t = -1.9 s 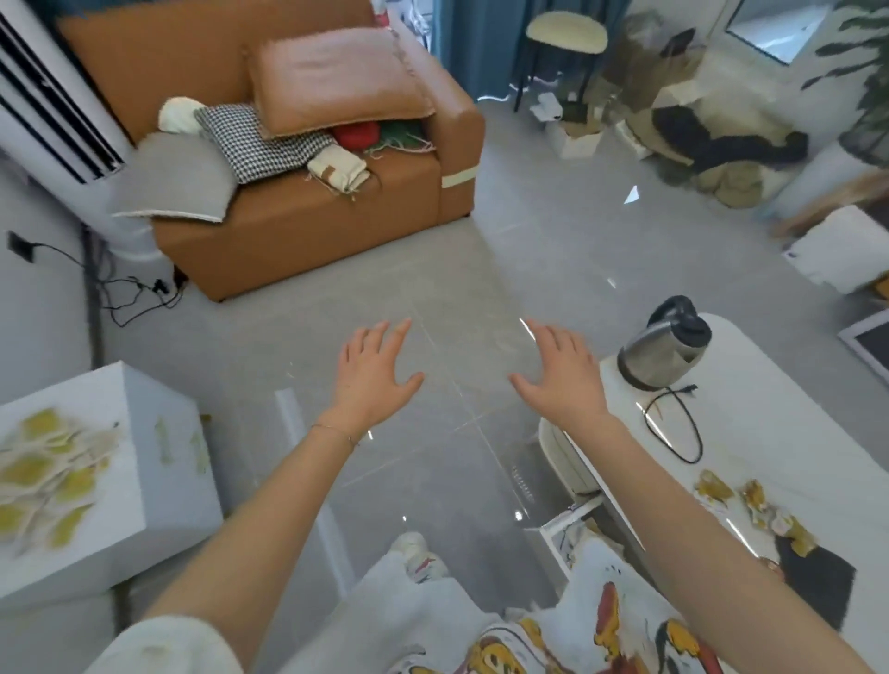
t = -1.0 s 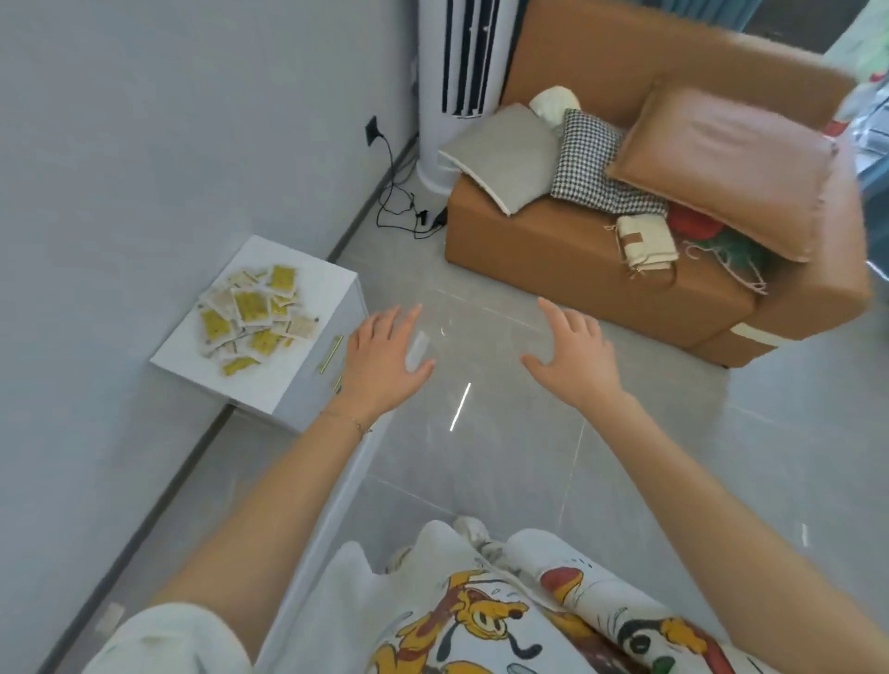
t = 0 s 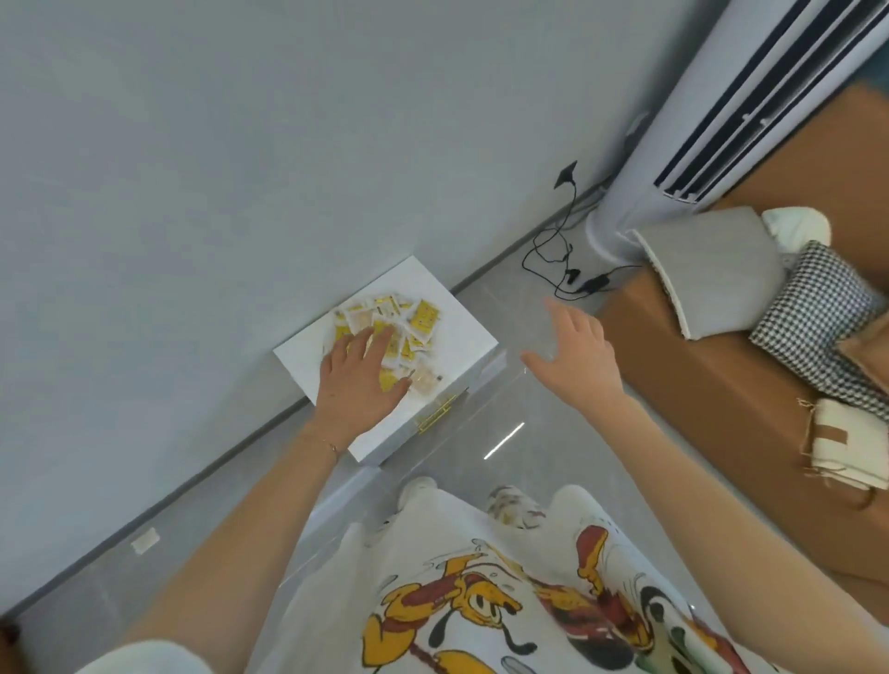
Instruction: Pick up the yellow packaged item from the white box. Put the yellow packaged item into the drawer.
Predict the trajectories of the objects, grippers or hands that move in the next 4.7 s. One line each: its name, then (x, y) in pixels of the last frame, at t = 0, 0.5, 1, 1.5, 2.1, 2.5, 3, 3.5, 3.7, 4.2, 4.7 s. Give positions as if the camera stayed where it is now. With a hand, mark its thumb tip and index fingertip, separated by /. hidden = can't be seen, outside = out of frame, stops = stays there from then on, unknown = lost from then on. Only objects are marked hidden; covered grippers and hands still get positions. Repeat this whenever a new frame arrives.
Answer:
bunch of yellow packets: (389, 339) (389, 339) (389, 339) (389, 339) (383, 340) (380, 350) (386, 355) (377, 360) (366, 364) (327, 349) (277, 420)
bunch of yellow packets: (424, 318) (424, 318) (424, 318) (419, 315) (418, 328) (427, 318) (426, 323) (419, 322) (417, 316) (383, 279) (306, 313)
left hand: (410, 378)/(387, 328) (354, 346)/(317, 317) (379, 349)/(343, 348) (389, 346)/(347, 342) (386, 347)/(361, 345) (365, 353)/(364, 358) (373, 357)/(359, 356) (366, 364)/(361, 367) (350, 365)/(346, 366) (308, 357)/(286, 358) (256, 442)/(230, 455)
right hand: (524, 346)/(549, 294) (451, 293)/(457, 245) (437, 322)/(450, 300) (414, 328)/(431, 305) (413, 344)/(438, 318) (431, 334)/(434, 323) (428, 338)/(431, 327) (421, 334)/(427, 323) (418, 329)/(423, 315) (393, 291)/(392, 272) (322, 321)/(312, 291)

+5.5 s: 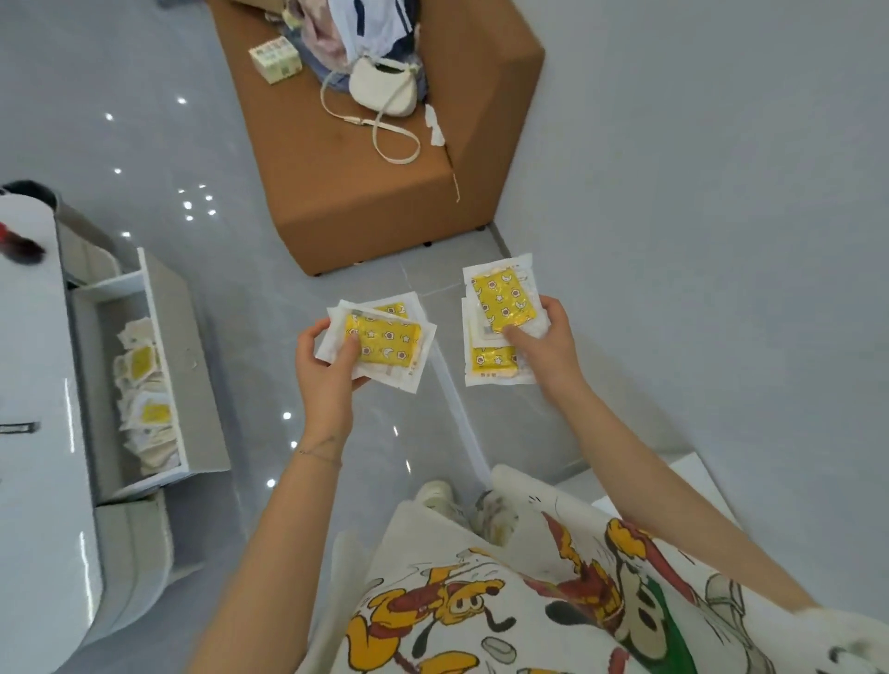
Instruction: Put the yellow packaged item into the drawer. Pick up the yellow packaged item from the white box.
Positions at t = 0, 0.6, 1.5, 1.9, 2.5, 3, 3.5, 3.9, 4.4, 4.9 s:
bunch of yellow packets: (382, 341) (257, 272) (10, 363) (92, 416) (154, 434) (117, 426) (106, 424) (106, 424) hidden hidden
bunch of yellow packets: (503, 308) (335, 207) (39, 223) (82, 290) (131, 387) (97, 384) (96, 379) (96, 379) hidden hidden
left hand: (356, 336)/(334, 319) (231, 277)/(205, 278) outside (84, 427)/(80, 439) (155, 439)/(153, 454) (109, 432)/(96, 454) outside outside (99, 634)/outside outside
right hand: (504, 328)/(525, 302) (347, 220)/(351, 189) (51, 227)/(51, 205) (88, 294)/(85, 283) (137, 383)/(130, 378) (103, 374)/(78, 373) outside outside (44, 650)/outside outside

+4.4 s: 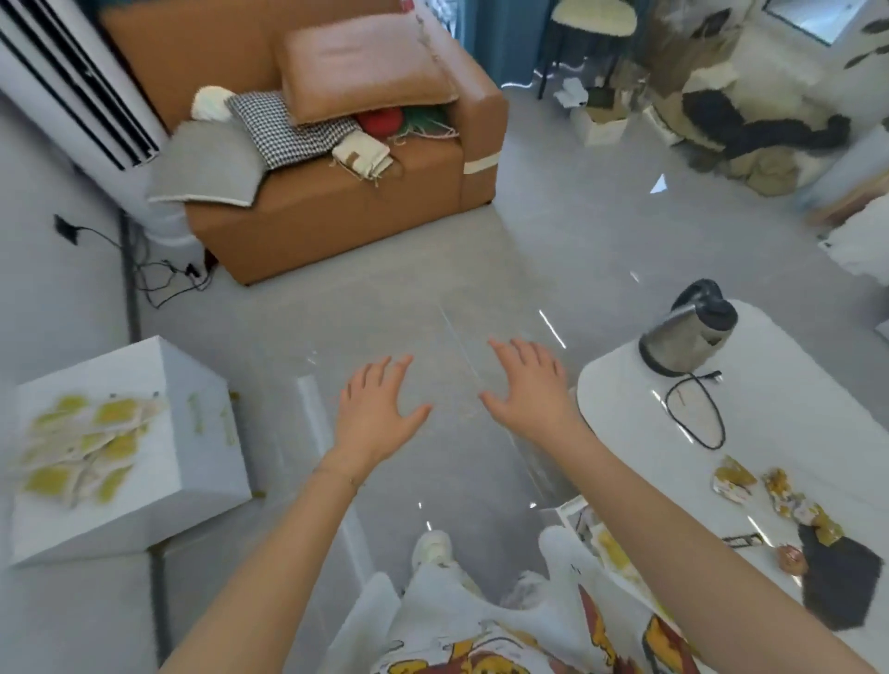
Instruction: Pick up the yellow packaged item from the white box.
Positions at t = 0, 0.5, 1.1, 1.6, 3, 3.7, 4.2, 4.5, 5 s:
bunch of yellow packets: (49, 481) (49, 481) (49, 481) (49, 481) (49, 487) (46, 476) (58, 466) (60, 472) (20, 493)
bunch of yellow packets with beige label on top: hidden (50, 440) (50, 440) (50, 440) (72, 445) (70, 429) (48, 404) (52, 400) (26, 434)
left hand: (429, 402)/(406, 352) (277, 345)/(240, 312) (174, 359)/(124, 357) (56, 381)/(18, 393) (52, 482)/(59, 516) (50, 459)/(40, 499) (70, 457)/(40, 494) (69, 467)/(47, 501) (27, 487)/(11, 510)
right hand: (482, 390)/(493, 334) (331, 307)/(325, 260) (214, 293)/(186, 262) (86, 304)/(52, 280) (54, 423)/(56, 401) (59, 418)/(60, 402) (47, 402)/(46, 386) (50, 395)/(51, 384) (4, 428)/outside

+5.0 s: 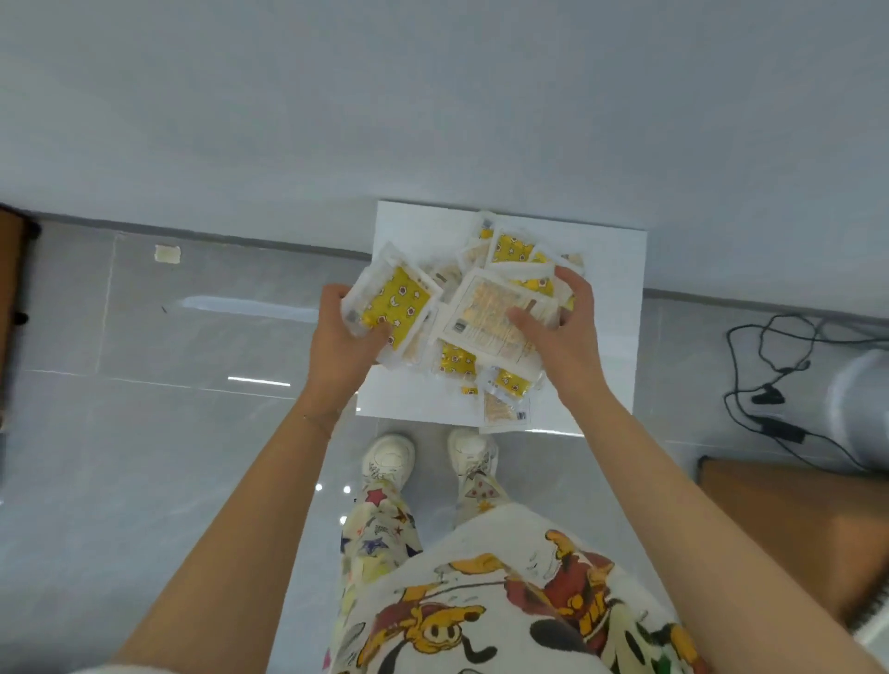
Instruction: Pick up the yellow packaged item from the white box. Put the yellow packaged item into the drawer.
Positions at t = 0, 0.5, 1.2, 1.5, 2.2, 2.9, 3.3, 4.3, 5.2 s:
bunch of yellow packets: (394, 304) (1, 555) outside outside outside outside outside outside hidden
bunch of yellow packets with beige label on top: (497, 318) (204, 472) outside outside outside outside outside outside hidden
left hand: (391, 322)/(363, 300) (20, 582)/outside outside outside outside outside outside outside outside
right hand: (511, 311)/(551, 268) (207, 466)/(242, 356) outside outside outside outside outside outside outside

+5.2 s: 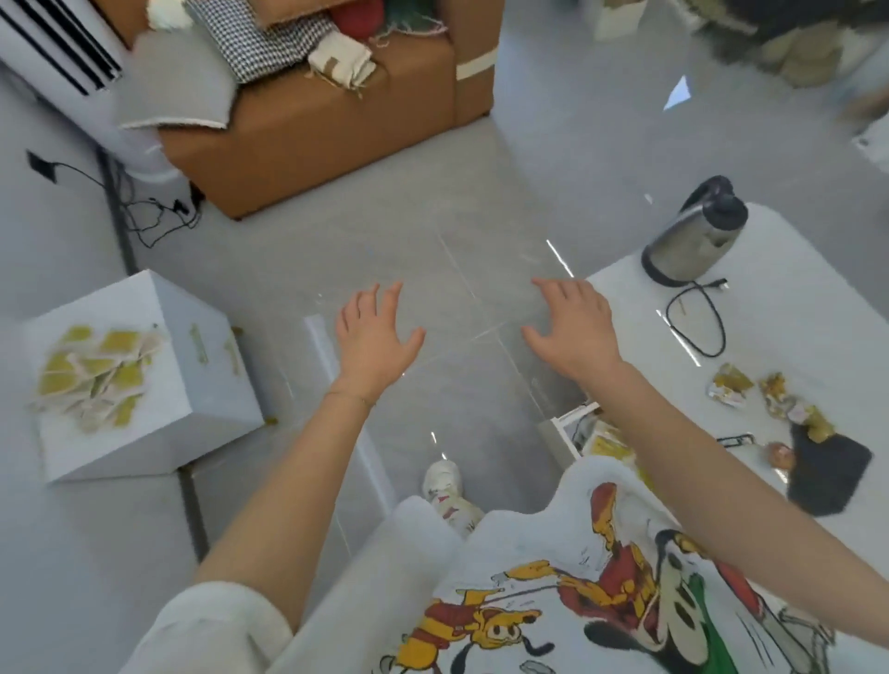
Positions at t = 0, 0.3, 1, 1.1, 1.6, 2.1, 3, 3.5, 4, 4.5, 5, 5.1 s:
bunch of yellow packets: (58, 379) (58, 379) (58, 379) (58, 379) (58, 379) (58, 379) (46, 383) (49, 382) (47, 409) (51, 453) (129, 526) (153, 543)
bunch of yellow packets: (119, 342) (119, 342) (119, 342) (119, 342) (119, 342) (119, 342) (120, 347) (85, 332) (70, 354) (39, 400) (38, 493) (59, 514)
left hand: (421, 326)/(394, 284) (301, 303)/(264, 260) (159, 284)/(111, 280) (144, 297)/(89, 292) (34, 337)/outside (14, 374)/outside (55, 364)/(46, 402) (59, 380)/(53, 397) (57, 411)/(42, 426) (56, 451)/(51, 473) (135, 524)/(148, 548) (158, 542)/(177, 563)
right hand: (526, 324)/(537, 284) (401, 270)/(404, 227) (232, 201)/(215, 172) (213, 197)/(193, 170) (53, 211)/(22, 188) (22, 272)/outside (118, 351)/(95, 342) (93, 332)/(79, 327) (69, 355)/(59, 353) (29, 404)/(12, 403) (39, 498)/outside (55, 521)/(18, 547)

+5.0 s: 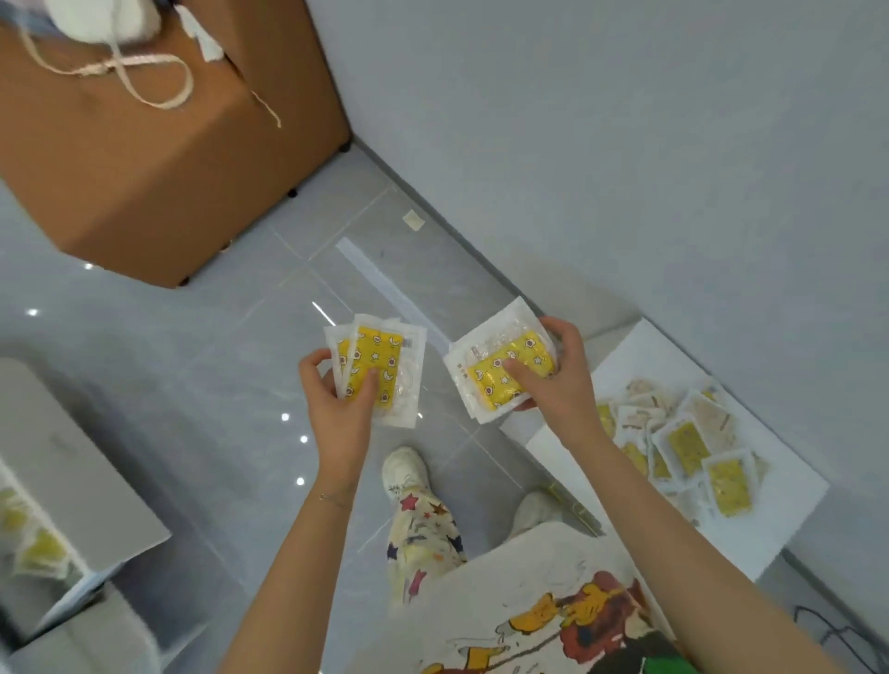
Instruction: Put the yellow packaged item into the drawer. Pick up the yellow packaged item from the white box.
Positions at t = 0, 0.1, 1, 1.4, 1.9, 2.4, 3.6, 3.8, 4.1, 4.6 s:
bunch of yellow packets: (375, 366) (305, 368) outside outside outside outside outside outside hidden hidden
bunch of yellow packets: (506, 366) (446, 359) outside outside outside outside outside outside hidden hidden
left hand: (373, 368)/(335, 352) (305, 369)/(263, 358) outside outside outside outside outside outside outside outside
right hand: (504, 359)/(534, 322) (446, 351)/(471, 309) outside outside outside outside outside outside outside outside

